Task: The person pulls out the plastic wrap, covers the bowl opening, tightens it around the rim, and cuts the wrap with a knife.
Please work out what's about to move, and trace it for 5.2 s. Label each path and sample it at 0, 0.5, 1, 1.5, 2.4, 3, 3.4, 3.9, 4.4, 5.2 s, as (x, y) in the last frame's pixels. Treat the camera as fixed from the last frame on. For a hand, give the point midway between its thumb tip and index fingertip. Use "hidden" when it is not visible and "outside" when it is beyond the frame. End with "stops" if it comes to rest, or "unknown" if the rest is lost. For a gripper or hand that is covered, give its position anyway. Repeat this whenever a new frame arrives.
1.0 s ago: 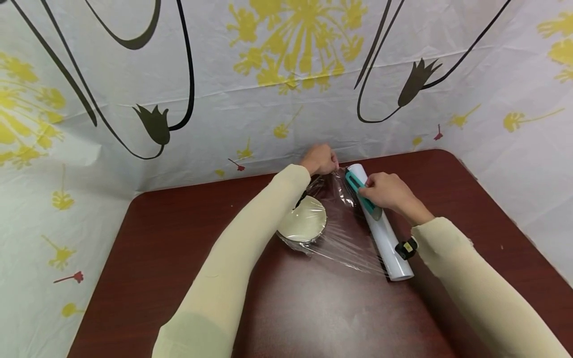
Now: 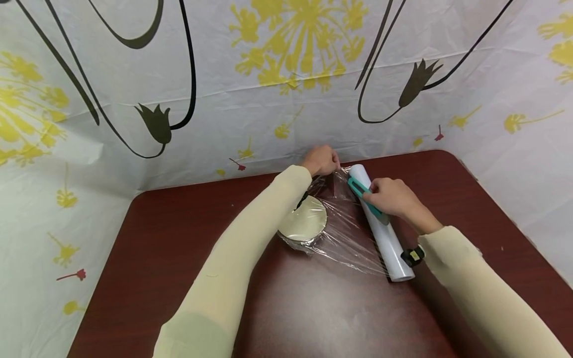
teal utility knife: (368, 201) (371, 208) (377, 220) (384, 233) (400, 260) (416, 276) (423, 279) (432, 291) (441, 300) (450, 300)
left hand: (343, 168) (344, 168) (344, 166) (344, 165) (343, 164) (343, 164) (343, 164) (342, 163) (344, 163) (328, 167)
right hand: (373, 196) (376, 206) (382, 218) (387, 231) (402, 260) (415, 273) (422, 276) (432, 287) (438, 295) (450, 295)

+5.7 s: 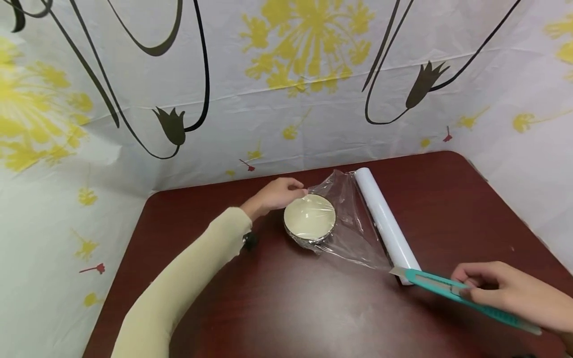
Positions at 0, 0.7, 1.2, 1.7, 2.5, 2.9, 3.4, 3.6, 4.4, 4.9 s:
teal utility knife: (468, 299) (439, 264) (417, 244) (419, 232) (422, 221) (423, 219) (427, 217) (432, 215) stops
left hand: (310, 189) (291, 209) stops
right hand: (467, 292) (446, 258) (427, 236) (427, 225) (435, 218) (441, 210) (444, 208) (448, 208) stops

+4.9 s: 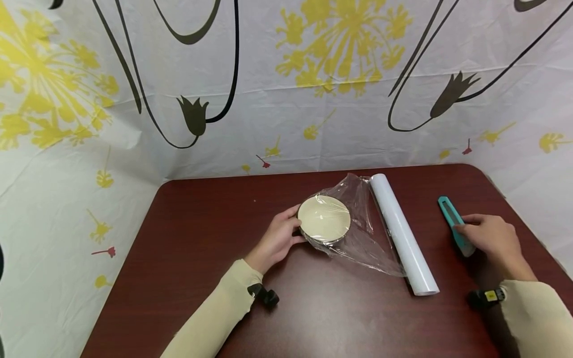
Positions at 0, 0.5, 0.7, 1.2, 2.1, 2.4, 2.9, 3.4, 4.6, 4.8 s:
clear plastic wrap sheet: (355, 225) (355, 225) (355, 225) (355, 225) (355, 225) (355, 225) (351, 222) (344, 219) (339, 216) (338, 216)
right hand: (468, 223) (474, 226) (474, 227) (476, 224) (387, 238) (379, 251) (382, 254) (379, 241) (361, 231) (360, 230)

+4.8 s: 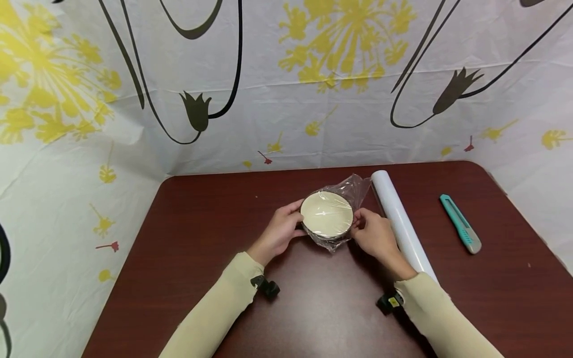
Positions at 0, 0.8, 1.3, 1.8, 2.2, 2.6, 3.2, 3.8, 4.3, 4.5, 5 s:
right hand: (361, 226) (360, 227) (361, 232) (355, 238) (353, 242) (343, 239) (347, 238) (356, 241) (365, 202) (356, 188) (352, 188)

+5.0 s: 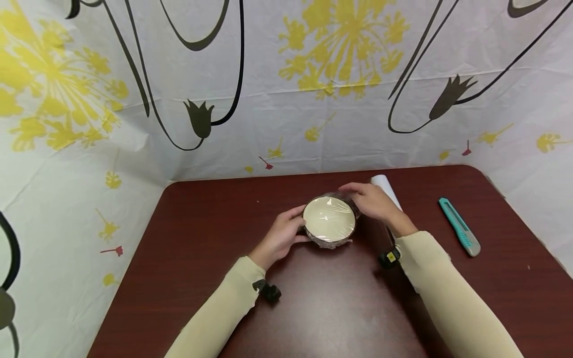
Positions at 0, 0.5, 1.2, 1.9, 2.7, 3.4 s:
right hand: (351, 192) (356, 206) (353, 214) (348, 194) (344, 199) (352, 200)

